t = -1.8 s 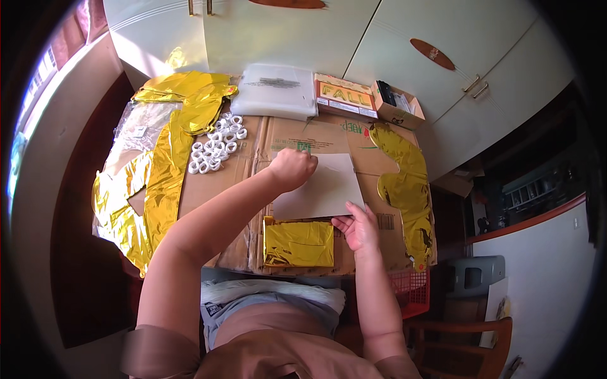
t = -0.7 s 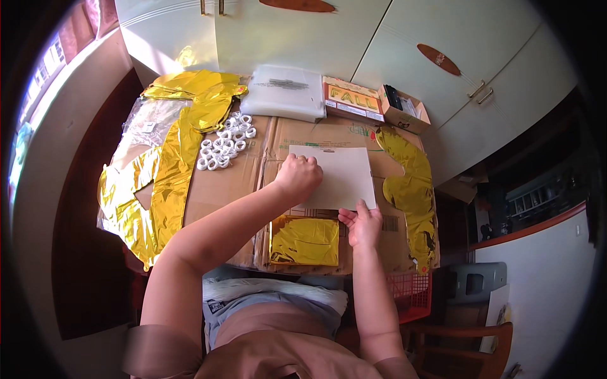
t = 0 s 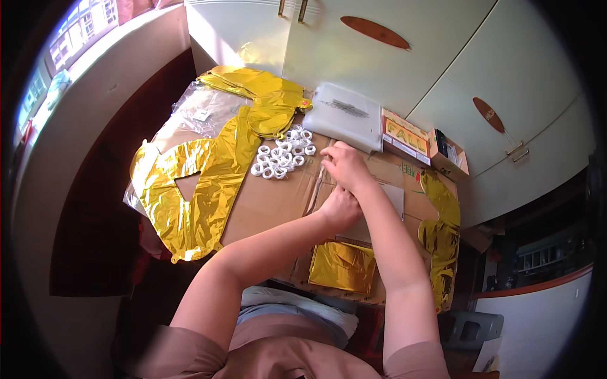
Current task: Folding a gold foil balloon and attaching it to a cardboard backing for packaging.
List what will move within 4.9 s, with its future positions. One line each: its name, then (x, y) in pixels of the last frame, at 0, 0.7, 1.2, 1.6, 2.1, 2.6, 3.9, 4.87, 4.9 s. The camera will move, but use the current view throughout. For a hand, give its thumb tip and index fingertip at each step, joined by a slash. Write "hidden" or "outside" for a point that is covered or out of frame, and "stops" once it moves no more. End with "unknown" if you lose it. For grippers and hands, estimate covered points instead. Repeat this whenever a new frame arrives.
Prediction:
folded gold foil balloon: (341, 267) (341, 267) (341, 267) (341, 267) (336, 264) (319, 287) (348, 270) stops
small white ribbon roll: hidden (375, 218) (369, 202) stops
left hand: (356, 211)/(362, 198) (351, 203)/(350, 201) (353, 202)/(354, 200) (352, 204)/(353, 198) (295, 285)/(301, 278) (297, 286)/(306, 289) (313, 264)/(337, 281) (336, 263)/(341, 243) (339, 259)/(344, 239)
right hand: (324, 162)/(324, 155) (378, 224)/(380, 221) (374, 228)/(374, 215) (375, 233)/(375, 221) (327, 299)/(350, 253) (324, 303)/(318, 277) (364, 286)/(362, 268) (358, 280)/(356, 266) (361, 276)/(360, 262)

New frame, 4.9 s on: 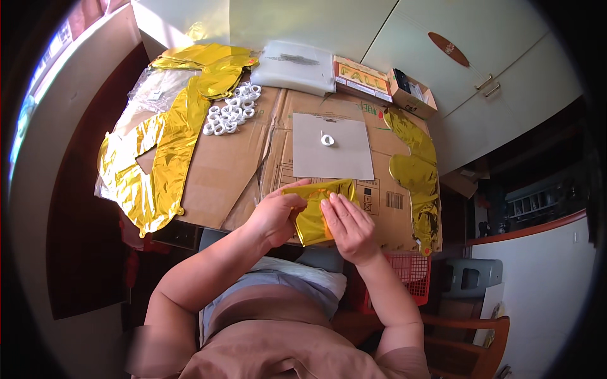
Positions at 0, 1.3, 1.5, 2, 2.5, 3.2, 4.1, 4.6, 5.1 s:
grey cardboard backing in clear sleeve: (331, 147) (336, 148) (338, 150) (344, 150) (340, 153) (337, 151) stops
folded gold foil balloon: (321, 210) (363, 152) (340, 164) (326, 176) (330, 168) (345, 156) (335, 151) stops
left hand: (304, 201)/(308, 182) (316, 139)/(319, 135) (322, 139)/(321, 136) (323, 137)/(321, 134) (321, 140)/(318, 137) (323, 139)/(322, 136) (322, 153)/(317, 143) (323, 168)/(326, 136) (317, 170)/(322, 145)
right hand: (331, 217)/(326, 200) (368, 157)/(370, 147) (350, 167)/(350, 152) (336, 178)/(331, 167) (341, 167)/(335, 156) (353, 158)/(350, 147) (340, 172)/(338, 145) (358, 160)/(356, 149) (363, 169)/(353, 153)

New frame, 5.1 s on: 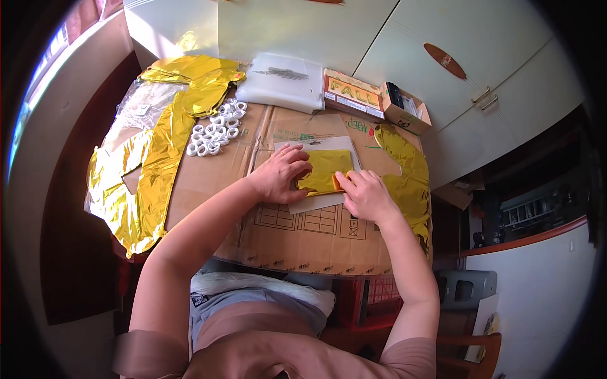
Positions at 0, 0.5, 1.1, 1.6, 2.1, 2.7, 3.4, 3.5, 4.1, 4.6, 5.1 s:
left hand: (303, 193)/(308, 167) (301, 203)/(291, 174) (306, 193)/(288, 154) (304, 198)/(284, 177) (308, 196)/(289, 171) (305, 189)/(290, 165) (311, 192)/(290, 165) (312, 191)/(290, 164) (314, 198)/(299, 171) (318, 194)/(304, 171) (322, 197)/(303, 165)
right hand: (350, 191)/(341, 175) (347, 184)/(351, 177) (342, 185)/(348, 175) (336, 192)/(349, 171) (343, 186)/(350, 171) stops

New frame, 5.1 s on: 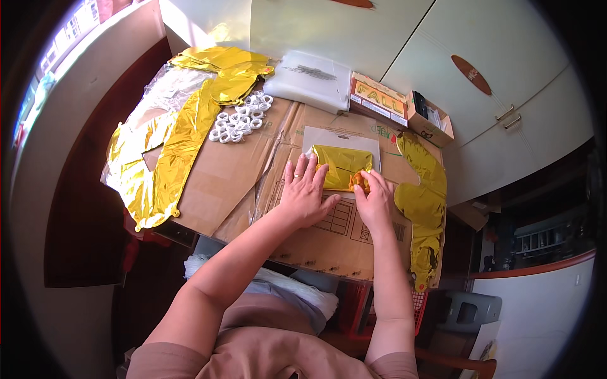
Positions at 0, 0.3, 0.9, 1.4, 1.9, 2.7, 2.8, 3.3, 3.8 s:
left hand: (337, 197)/(322, 164) (336, 196)/(322, 160) (315, 188)/(311, 162) (312, 188)/(311, 160) (311, 189)/(319, 168) (314, 183)/(313, 176) (314, 183)/(312, 176) (322, 186)/(316, 172) (325, 187)/(321, 159)
right hand: (357, 186)/(364, 172) (357, 186)/(364, 172) (338, 192)/(329, 176) (331, 183)/(330, 166) (329, 180)/(331, 160) (329, 174)/(345, 152) (327, 174)/(344, 149) stops

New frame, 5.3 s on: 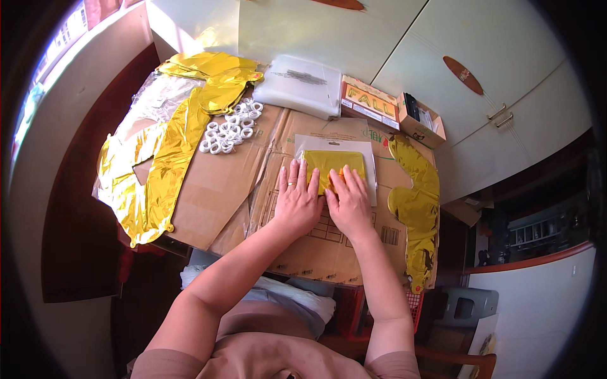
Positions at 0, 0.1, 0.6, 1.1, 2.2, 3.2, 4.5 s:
left hand: (322, 197)/(314, 169) (322, 199)/(315, 170) (312, 195)/(313, 171) (307, 194)/(310, 180) (299, 187)/(305, 177) (303, 188)/(316, 149) (311, 200)/(305, 166)
right hand: (328, 190)/(334, 170) (329, 195)/(332, 176) (328, 193)/(332, 175) (331, 197)/(331, 179) (350, 195)/(344, 182) (329, 207)/(327, 187) (344, 191)/(344, 172)

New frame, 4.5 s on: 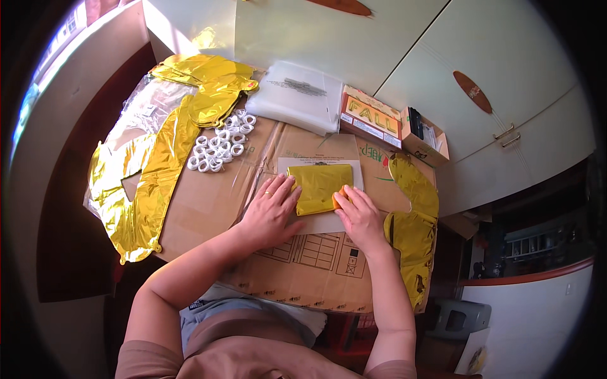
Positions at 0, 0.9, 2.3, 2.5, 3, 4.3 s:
grey cardboard backing in clear sleeve: (321, 194) (321, 196) (311, 247) (299, 272) (271, 295) (283, 280)
folded gold foil balloon: (321, 189) (321, 193) (312, 244) (300, 269) (272, 292) (284, 280)
left hand: (301, 223)/(297, 187) (295, 224)/(298, 201) (255, 288)/(250, 275) (249, 333)/(249, 319) (255, 312)/(261, 293) (260, 310)/(267, 296)
right hand: (338, 213)/(338, 194) (339, 220)/(334, 210) (345, 248)/(347, 238) (333, 280)/(335, 269) (302, 310)/(307, 297) (314, 315)/(320, 305)

